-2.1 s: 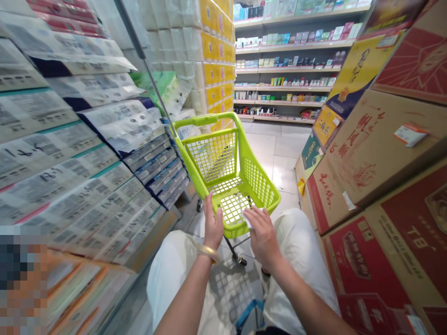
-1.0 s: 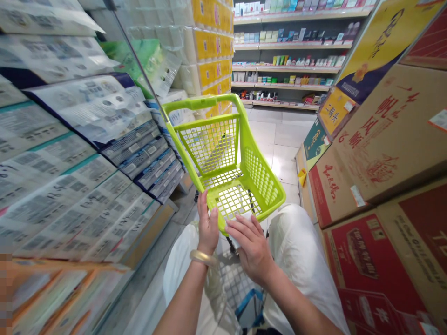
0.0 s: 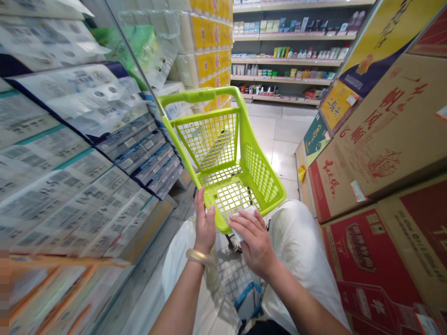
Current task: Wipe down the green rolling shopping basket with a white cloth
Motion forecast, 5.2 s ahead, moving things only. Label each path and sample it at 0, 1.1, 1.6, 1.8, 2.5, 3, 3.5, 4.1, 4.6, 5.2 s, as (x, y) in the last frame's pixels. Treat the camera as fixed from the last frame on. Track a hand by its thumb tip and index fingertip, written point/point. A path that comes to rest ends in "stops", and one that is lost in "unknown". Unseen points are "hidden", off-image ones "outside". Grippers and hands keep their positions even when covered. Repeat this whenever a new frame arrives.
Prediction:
green rolling shopping basket: (223, 166) (222, 167) (222, 167) (222, 166) (221, 166) (226, 167) (230, 167) (234, 167) (236, 169) (241, 171)
white cloth: (239, 220) (242, 218) (251, 213) (263, 207) (242, 220) (247, 221) (244, 223) (237, 220) (238, 211) (251, 201)
left hand: (211, 205)/(203, 189) (211, 206)/(204, 189) (211, 207)/(202, 189) (212, 206)/(196, 189) (214, 206)/(205, 188) (199, 200)/(193, 187) unknown
right hand: (248, 232)/(231, 220) (250, 229)/(235, 215) (258, 224)/(244, 211) (264, 220)/(252, 205) (251, 231)/(234, 218) (255, 231)/(238, 219) (250, 236)/(233, 226) (246, 230)/(228, 226) (246, 220)/(228, 219) (252, 215)/(237, 208)

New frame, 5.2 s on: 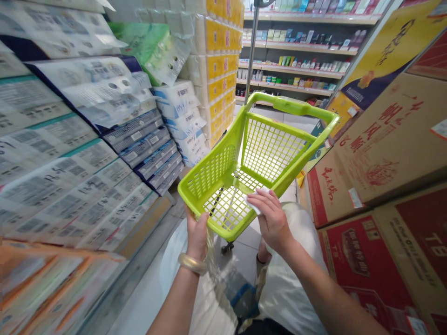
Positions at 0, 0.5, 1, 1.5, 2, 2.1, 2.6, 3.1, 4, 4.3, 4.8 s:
white cloth: (256, 200) (245, 214) (235, 228) (239, 225) (251, 210) (246, 215) (236, 226) (245, 217) (260, 198) (258, 198) (264, 193)
left hand: (207, 210)/(192, 195) (207, 211)/(194, 195) (208, 212)/(194, 196) (208, 212)/(194, 195) (208, 212)/(194, 195) (208, 212)/(194, 196) (207, 212)/(194, 196) (208, 212)/(195, 195) (206, 210)/(194, 194) (203, 208)/(192, 192) (199, 205)/(190, 192)
right hand: (256, 213)/(242, 206) (250, 226)/(235, 220) (246, 234)/(228, 230) (247, 233)/(229, 230) (253, 224)/(236, 219) (251, 226)/(234, 221) (247, 235)/(229, 232) (252, 227)/(235, 222) (261, 213)/(246, 205) (260, 211)/(245, 204) (262, 206)/(249, 197)

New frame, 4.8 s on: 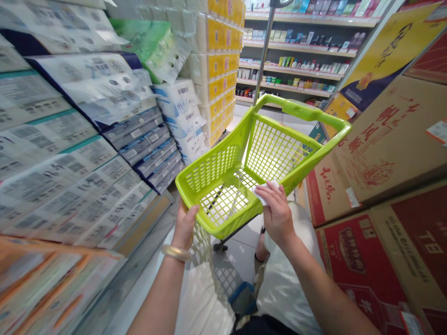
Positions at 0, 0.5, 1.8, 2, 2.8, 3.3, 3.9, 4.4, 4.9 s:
white cloth: (264, 192) (251, 195) (264, 190) (272, 185) (272, 185) (260, 193) (279, 180) (287, 173) (283, 174)
left hand: (199, 203)/(189, 189) (237, 205)/(240, 197) (242, 212)/(239, 215) (242, 212)/(239, 214) (240, 212)/(237, 214) (236, 212)/(233, 215) (232, 212)/(229, 215) (226, 211)/(224, 213) (219, 210)/(218, 211)
right hand: (262, 204)/(249, 196) (259, 204)/(245, 196) (268, 199)/(254, 190) (274, 195)/(261, 186) (275, 196)/(262, 187) (270, 199)/(256, 190) (280, 191)/(266, 182) (284, 184)/(272, 175) (281, 185)/(268, 175)

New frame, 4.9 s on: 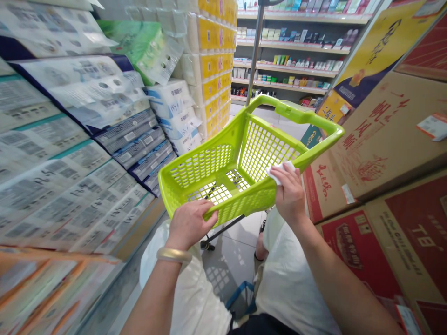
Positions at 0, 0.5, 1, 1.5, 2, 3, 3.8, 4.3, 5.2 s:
green rolling shopping basket: (237, 171) (234, 171) (232, 171) (229, 171) (227, 172) (213, 168) (204, 173) stops
white cloth: (278, 173) (278, 172) (274, 172) (283, 163) (286, 162) (282, 149) (274, 159) (260, 173) (260, 175)
left hand: (215, 211)/(214, 212) (212, 212)/(211, 208) (233, 202)/(229, 202) (224, 199)/(220, 200) (223, 199)/(219, 200) (198, 187)/(192, 189) (236, 194)/(234, 179) (232, 195)/(231, 183) (233, 198)/(231, 185)
right hand: (277, 184)/(264, 174) (278, 181)/(265, 172) (274, 183)/(260, 174) (281, 176)/(268, 166) (283, 172)/(270, 163) (282, 158)/(270, 152) (276, 168)/(261, 161) (269, 178)/(254, 171) (269, 180)/(252, 174)

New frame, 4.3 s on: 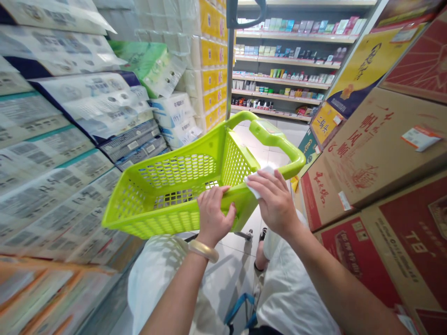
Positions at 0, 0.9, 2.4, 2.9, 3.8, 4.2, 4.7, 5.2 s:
green rolling shopping basket: (205, 181) (206, 182) (206, 182) (206, 181) (206, 181) (205, 181) (208, 182) (214, 172)
white cloth: (258, 181) (258, 183) (299, 172) (287, 179) (263, 191) (275, 187) (298, 185) (266, 207)
left hand: (232, 203)/(231, 191) (233, 206)/(231, 193) (226, 208)/(225, 201) (225, 206)/(224, 200) (225, 207)/(225, 200) (225, 207)/(225, 200) (212, 203)/(211, 208) (223, 203)/(234, 198)
right hand: (267, 186)/(253, 179) (267, 188)/(251, 183) (297, 182)/(285, 175) (284, 188)/(271, 181) (270, 197)/(253, 190) (282, 193)/(265, 186) (300, 197)/(288, 193) (276, 217)/(258, 210)

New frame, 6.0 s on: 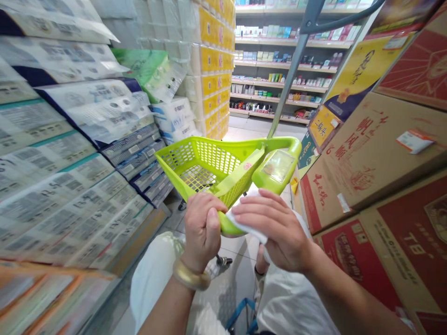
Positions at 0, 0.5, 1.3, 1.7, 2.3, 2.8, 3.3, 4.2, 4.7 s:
white cloth: (250, 210) (266, 193) (276, 164) (268, 160) (231, 175) (242, 179) (246, 196) (265, 175) (243, 179)
left hand: (214, 208)/(228, 219) (210, 210)/(225, 223) (207, 213)/(220, 230) (200, 212)/(210, 232) (260, 216)/(233, 211) (243, 211)/(222, 212) (233, 212)/(220, 211) (224, 212)/(209, 211) (226, 210)/(212, 207)
right hand: (258, 227)/(234, 222) (267, 216)/(247, 208) (276, 172)/(262, 169) (266, 164)/(254, 167) (234, 170)/(240, 181) (248, 181)/(231, 180) (252, 210)/(232, 199) (263, 191)/(248, 177) (245, 189)/(231, 178)

